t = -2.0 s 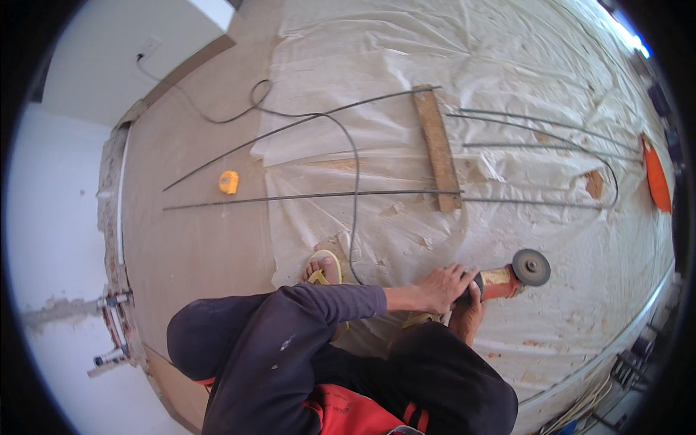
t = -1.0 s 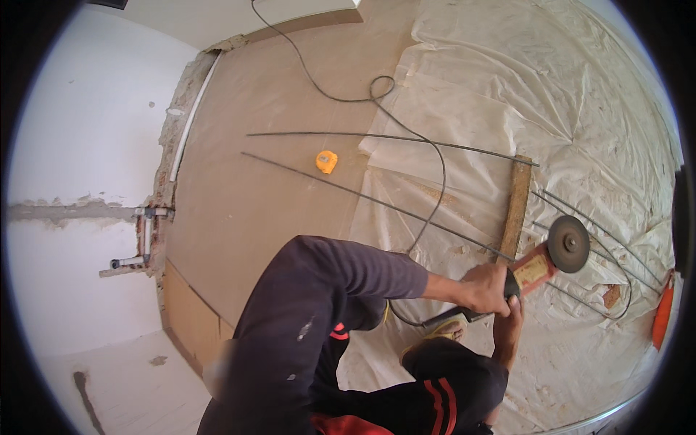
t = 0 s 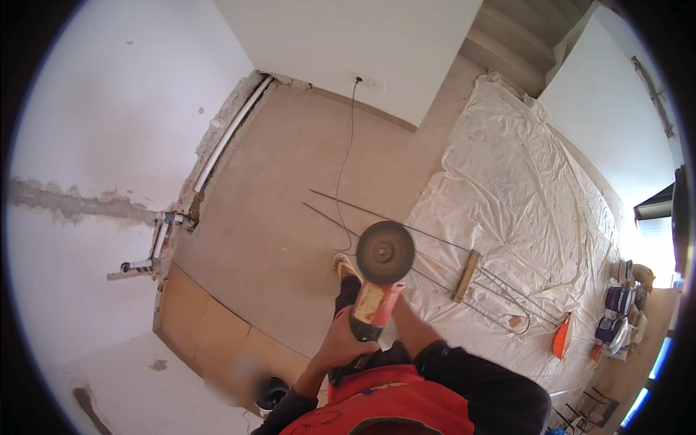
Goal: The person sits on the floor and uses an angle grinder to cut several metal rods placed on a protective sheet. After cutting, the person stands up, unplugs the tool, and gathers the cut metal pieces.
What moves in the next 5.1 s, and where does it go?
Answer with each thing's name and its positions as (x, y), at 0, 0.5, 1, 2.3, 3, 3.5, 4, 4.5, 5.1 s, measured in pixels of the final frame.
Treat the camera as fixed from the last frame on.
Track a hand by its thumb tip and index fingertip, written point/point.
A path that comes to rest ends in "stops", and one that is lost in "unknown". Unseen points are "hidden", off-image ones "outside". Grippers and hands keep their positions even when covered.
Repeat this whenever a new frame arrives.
red and black angle grinder: (375, 301) (233, 212) (224, 140) (246, 110) (254, 107) (258, 107) (260, 103) (273, 92) (257, 85)
black power plug with cord: (358, 79) (358, 79) (358, 79) (365, 81) (367, 82) (366, 81) (350, 100) (293, 112) (263, 102)
left hand: (378, 345)/(368, 309) (238, 248)/(246, 226) (219, 160)/(232, 156) (236, 109)/(237, 119) (244, 106)/(244, 116) (249, 106)/(250, 117) (252, 102)/(253, 112) (257, 92)/(266, 103) (228, 82)/(243, 97)
right hand: (385, 264)/(374, 267) (304, 224)/(305, 222) (248, 177)/(248, 177) (366, 85)/(360, 89) (366, 87)/(361, 92) (365, 87)/(360, 93) (346, 108)/(343, 114) (287, 110)/(280, 116) (250, 153)/(245, 161)

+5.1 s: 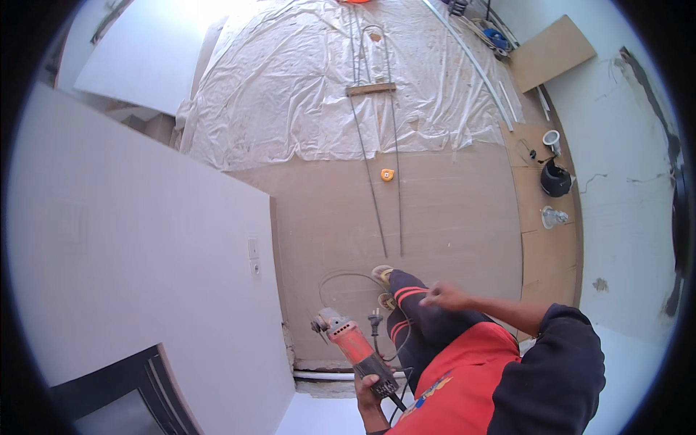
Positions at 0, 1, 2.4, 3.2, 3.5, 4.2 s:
red and black angle grinder: (353, 347) (379, 175) (387, 7) (418, 22) (415, 17) (411, 18)
black power plug with cord: (375, 319) (394, 156) (389, 6) (419, 27) (415, 22) (412, 22)
left hand: (374, 378)/(375, 355) (399, 185)/(396, 187) outside/(403, 8) (415, 1)/(426, 13) outside/(421, 11) (407, 2)/(418, 13)
right hand: (424, 304)/(431, 305) (526, 135)/(523, 135) outside (366, 35)/(364, 37) (367, 36)/(365, 38) (359, 32)/(355, 35)

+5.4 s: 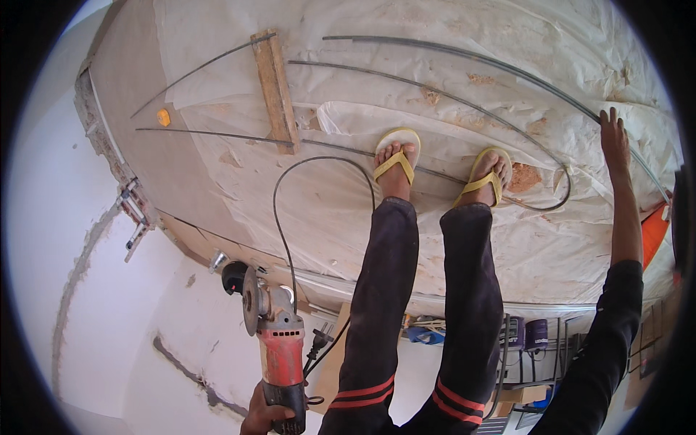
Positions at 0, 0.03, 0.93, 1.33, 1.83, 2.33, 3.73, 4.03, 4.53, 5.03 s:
red and black angle grinder: (282, 357) (282, 359) (238, 426) (223, 395) (181, 355) (157, 244) (173, 162) (172, 161) (165, 162) (165, 164)
black power plug with cord: (321, 338) (321, 340) (244, 425) (214, 396) (172, 350) hidden hidden (163, 165) stops
thin metal rod: (212, 133) (212, 133) (212, 133) (212, 133) (212, 133) (212, 133) (212, 133) (207, 115) (166, 80) (178, 77)
thin metal rod: (538, 79) (542, 79) (501, 276) outside (86, 308) (103, 185) (117, 146) (117, 146) (117, 146) (123, 136)
thin metal rod: (538, 83) (542, 80) (517, 201) (259, 401) (101, 268) (135, 154) (176, 85) stops
left hand: (292, 416)/(298, 383) (292, 416)/(299, 383) outside/(270, 432) (244, 414)/(248, 404) (192, 366)/(194, 358) (165, 246)/(167, 249) (183, 167)/(174, 172) (182, 166)/(172, 172) (177, 167)/(165, 173) (171, 157)/(160, 159)
right hand: (608, 126)/(605, 110) (612, 126)/(608, 109) (578, 261)/(584, 235) (285, 407)/(328, 426) (116, 282)/(126, 273) (140, 158)/(146, 151) (192, 112)/(190, 106) (201, 124)/(199, 120) (166, 85)/(164, 83) (176, 88)/(174, 81)

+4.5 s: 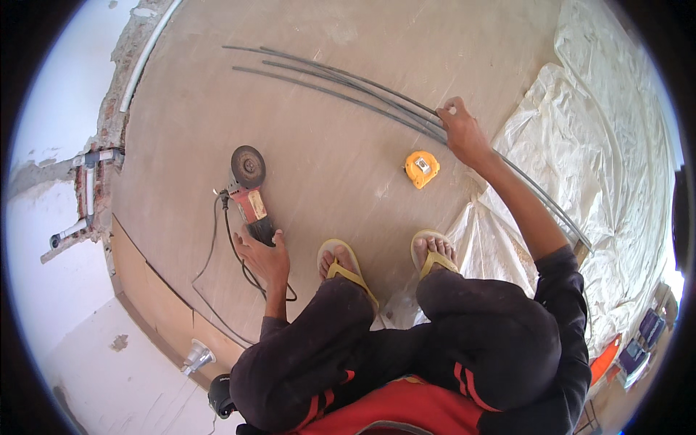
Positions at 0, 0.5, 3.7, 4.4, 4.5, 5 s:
yellow tape measure: (421, 167) (421, 167) (421, 167) (421, 167) (416, 171) (323, 181)
thin metal rod: (419, 114) (439, 132) (578, 71) (321, 214) (321, 216) (318, 210)
thin metal rod: (437, 113) (439, 127) (541, 47) (324, 208) (327, 209) (332, 197)
thin metal rod: (435, 135) (445, 134) (670, 184) (298, 254) (282, 265) (195, 337)
thin metal rod: (433, 124) (439, 134) (586, 77) (320, 214) (321, 216) (319, 210)
left hand: (277, 235)/(241, 227) (306, 220)/(273, 200) unknown
right hand: (448, 126)/(441, 117) (433, 140)/(439, 126) outside/(492, 2) (429, 185)/(428, 156) (420, 182)/(413, 153) (332, 183)/(330, 149)

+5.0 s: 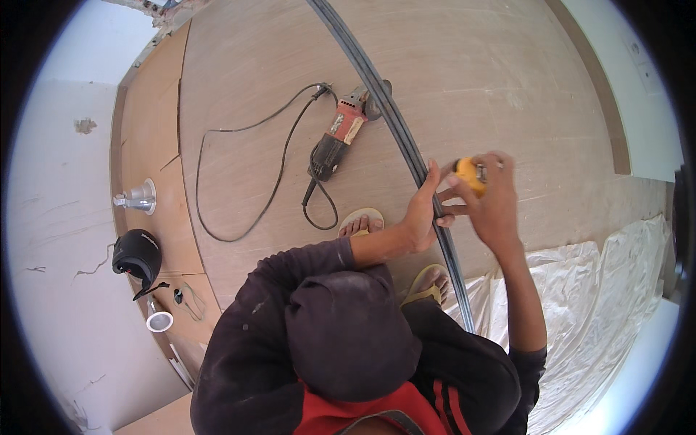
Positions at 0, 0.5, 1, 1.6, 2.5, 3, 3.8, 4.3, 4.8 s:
red and black angle grinder: (345, 127) (345, 127) (345, 127) (345, 127) (349, 134) (361, 140) (327, 213) outside outside
black power plug with cord: (322, 88) (322, 88) (322, 88) (322, 88) (322, 88) (341, 92) (308, 119) outside outside
yellow tape measure: (472, 175) (451, 156) hidden hidden (103, 258) (109, 261) (102, 325) (90, 305) (105, 281)
thin metal rod: (426, 185) (410, 154) hidden hidden (88, 237) (92, 242) (83, 303) (66, 237) hidden
thin metal rod: (426, 185) (410, 154) hidden hidden (88, 237) (92, 242) (83, 303) (66, 237) hidden
thin metal rod: (426, 185) (410, 154) hidden hidden (88, 237) (92, 242) (83, 303) (66, 237) hidden
thin metal rod: (426, 185) (410, 154) hidden hidden (88, 237) (92, 242) (83, 303) (66, 237) hidden
left hand: (427, 159)/(459, 171) (414, 119)/(455, 141) unknown
right hand: (462, 180)/(480, 161) (579, 188)/(575, 171) unknown

